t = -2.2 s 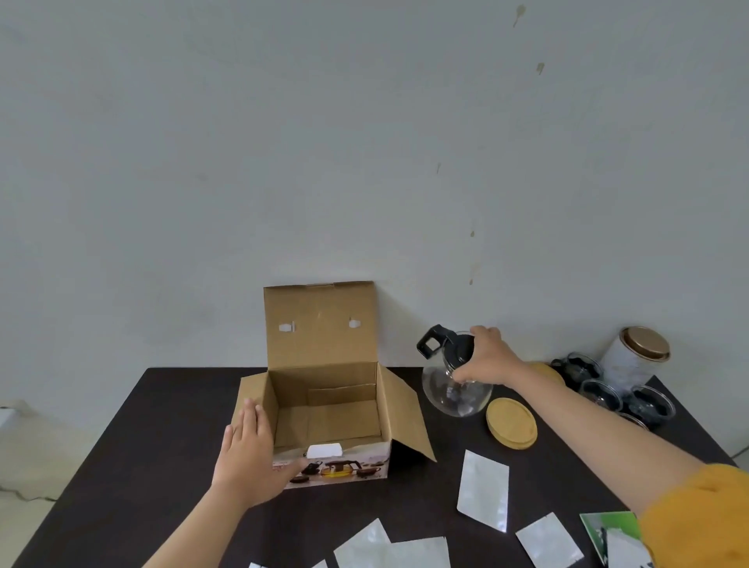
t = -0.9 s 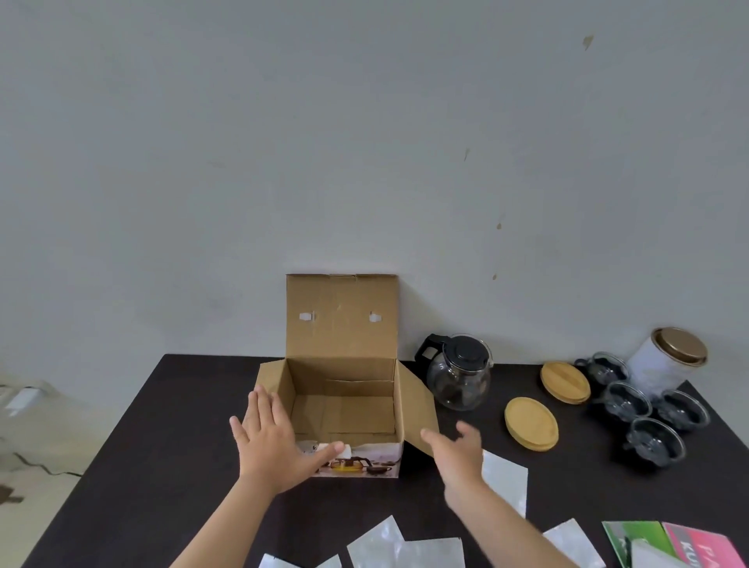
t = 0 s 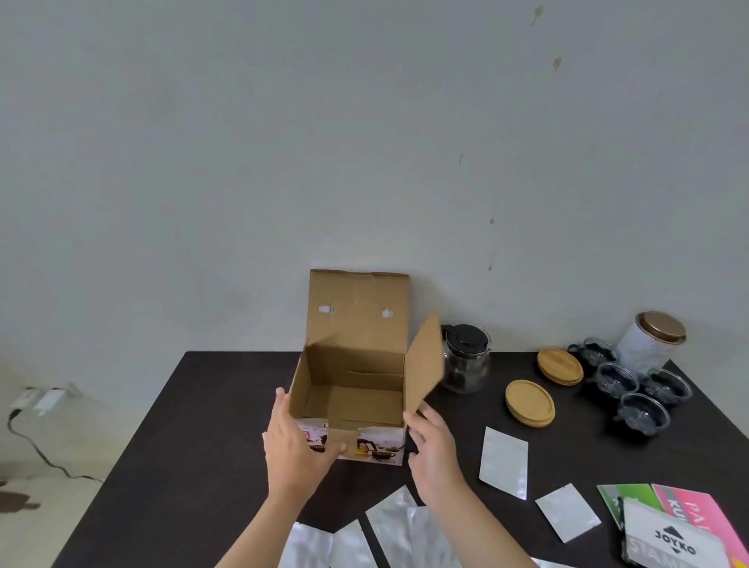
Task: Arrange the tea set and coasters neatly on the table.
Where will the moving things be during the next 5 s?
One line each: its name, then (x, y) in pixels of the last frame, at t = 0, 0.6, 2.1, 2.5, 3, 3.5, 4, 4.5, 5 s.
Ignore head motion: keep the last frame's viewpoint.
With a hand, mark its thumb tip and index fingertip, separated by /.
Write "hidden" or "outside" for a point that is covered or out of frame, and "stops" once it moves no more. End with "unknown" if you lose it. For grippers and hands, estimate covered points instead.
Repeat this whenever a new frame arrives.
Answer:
left hand: (346, 446)/(290, 392) (340, 439)/(303, 401) (312, 416)/(276, 390) (302, 420)/(282, 397) (308, 420)/(282, 396) (299, 410)/(288, 402) (298, 411)/(290, 407) (326, 419)/(289, 401) (324, 418)/(288, 404)
right hand: (405, 418)/(407, 399) (391, 375)/(390, 374) (376, 422)/(387, 381) (379, 425)/(390, 383) (380, 431)/(393, 385) (381, 422)/(392, 382) stops

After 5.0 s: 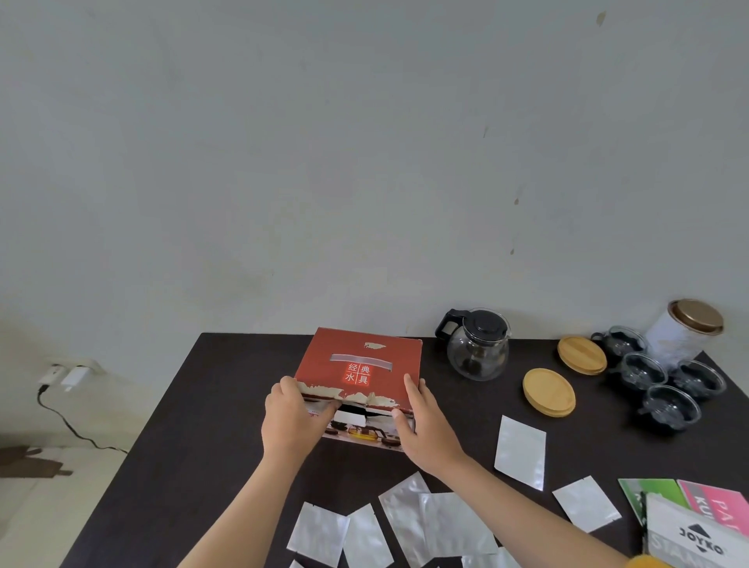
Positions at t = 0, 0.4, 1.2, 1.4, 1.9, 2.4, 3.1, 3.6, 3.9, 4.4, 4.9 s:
red cardboard box: (358, 384) (359, 383) (359, 382) (359, 383) (360, 382) (360, 383) (362, 381) (361, 382) (361, 382) (362, 381) (378, 350)
left hand: (338, 403)/(301, 389) (333, 400)/(305, 385) (322, 397)/(298, 376) (323, 395)/(297, 376) (316, 392)/(292, 377) (318, 390)/(294, 380) (333, 389)/(297, 382) (333, 389)/(297, 383) (332, 389)/(298, 383) (334, 388)/(292, 383) (361, 361)/(331, 355)
right hand: (392, 406)/(407, 369) (391, 405)/(405, 373) (391, 404)/(405, 373) (392, 403)/(406, 373) (391, 399)/(405, 370) (391, 400)/(404, 371) (362, 431)/(357, 419) (358, 428)/(356, 416) (359, 416)/(357, 403) (358, 406)/(426, 369) (382, 370)/(422, 326)

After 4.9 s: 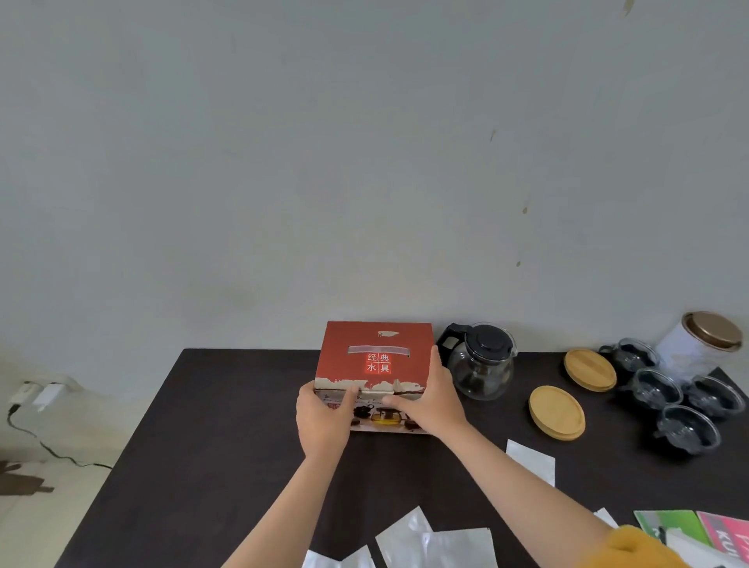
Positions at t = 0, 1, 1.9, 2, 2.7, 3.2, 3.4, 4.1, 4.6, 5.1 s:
red cardboard box: (374, 372) (377, 357) stops
round wooden coaster: (557, 411) (557, 411) (554, 404) (574, 400) (608, 419) stops
round wooden coaster: (590, 368) (590, 368) (590, 368) (590, 368) (590, 368) (588, 367) (580, 364) (535, 365) stops
left hand: (356, 387)/(323, 380) (461, 444)/(427, 427) (473, 452)/(447, 435) (473, 453)/(447, 434) (472, 452)/(446, 433) (474, 452)/(446, 434) (474, 449)/(442, 426) stops
right hand: (379, 398)/(422, 345) (522, 436)/(520, 408) (542, 422)/(561, 375) (565, 423)/(576, 371) (600, 416)/(592, 381) (578, 385)/(583, 349) (568, 380)/(577, 344) (520, 380)/(534, 352) (595, 354)/(605, 342) (618, 362)/(645, 343)

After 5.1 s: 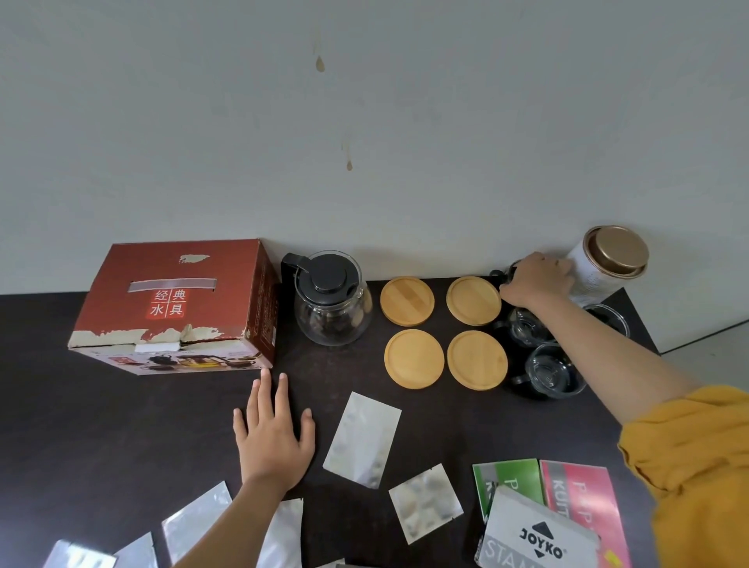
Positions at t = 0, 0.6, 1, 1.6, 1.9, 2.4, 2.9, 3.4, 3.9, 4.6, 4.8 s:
glass cup with black handle: (523, 279) (480, 275) (416, 291) stops
glass cup with black handle: (529, 327) (529, 327) (529, 327) (529, 327) (538, 321) (537, 316) (483, 290) stops
right hand: (505, 291)/(541, 265) (464, 289)/(494, 250) (406, 309)/(423, 260) (441, 317)/(466, 271) (509, 332)/(551, 306) (511, 328)/(555, 305) (463, 303)/(497, 269) (458, 304)/(495, 274) (524, 356)/(579, 340) (528, 375)/(576, 372) (515, 372)/(567, 368)

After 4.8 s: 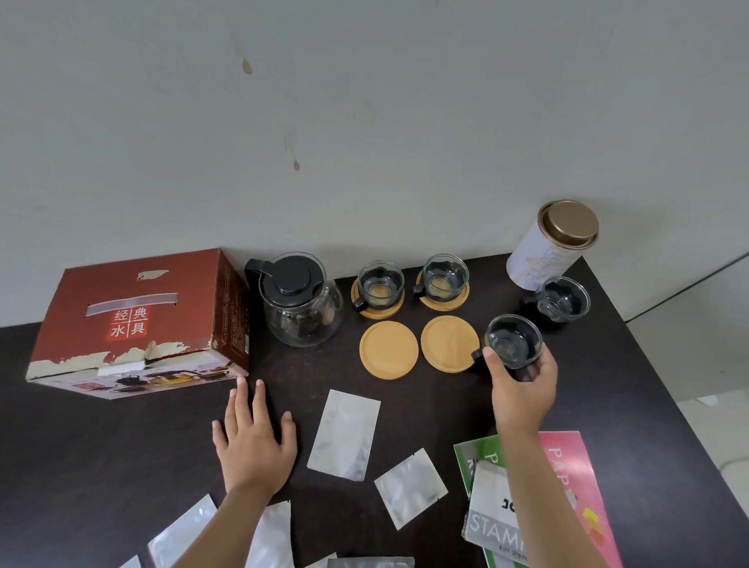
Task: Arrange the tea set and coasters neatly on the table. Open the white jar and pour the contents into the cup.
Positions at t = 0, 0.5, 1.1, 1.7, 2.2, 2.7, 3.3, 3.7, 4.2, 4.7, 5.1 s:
glass cup with black handle: (513, 342) (412, 334) (394, 340) stops
glass cup with black handle: (562, 301) (562, 301) (562, 301) (562, 301) (564, 299) (515, 318) (458, 335) stops
white jar: (548, 248) (548, 248) (548, 248) (548, 248) (548, 248) (548, 248) (548, 248) (548, 248) (552, 252) (534, 254) (520, 251)
gold jar lid: (570, 223) (570, 223) (570, 223) (570, 223) (570, 223) (570, 223) (570, 223) (570, 223) (570, 223) (563, 220) (583, 288)
left hand: (286, 415)/(260, 387) (285, 414)/(261, 386) (285, 414)/(260, 386) (285, 413)/(260, 387) (286, 415)/(260, 387) (286, 414)/(261, 387) (285, 415)/(260, 386) (287, 418)/(268, 395) (534, 321)/(492, 269) (576, 268)/(531, 228) (560, 268)/(520, 229)
right hand: (484, 351)/(534, 341) (390, 349)/(428, 328) (369, 360)/(413, 334) (513, 320)/(556, 331) (535, 284)/(587, 302) (488, 313)/(532, 310) (432, 342)/(478, 321) (456, 336)/(511, 316) (567, 249)/(576, 255) (545, 226)/(571, 200) (559, 300)/(610, 270)

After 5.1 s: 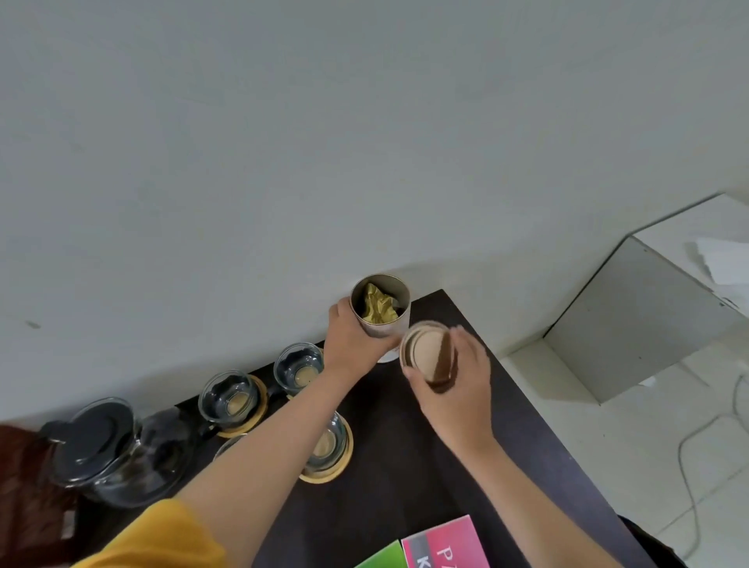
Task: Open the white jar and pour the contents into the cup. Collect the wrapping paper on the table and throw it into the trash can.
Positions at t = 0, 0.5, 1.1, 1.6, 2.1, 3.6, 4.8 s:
white jar: (382, 316) (373, 321) (371, 329) stops
gold jar lid: (429, 354) (395, 397) stops
left hand: (408, 334)/(366, 299) (397, 342)/(353, 302) (331, 385)/(298, 372) outside outside outside outside
right hand: (407, 374)/(448, 329) (373, 420)/(410, 370) (350, 443)/(391, 393) outside outside outside outside

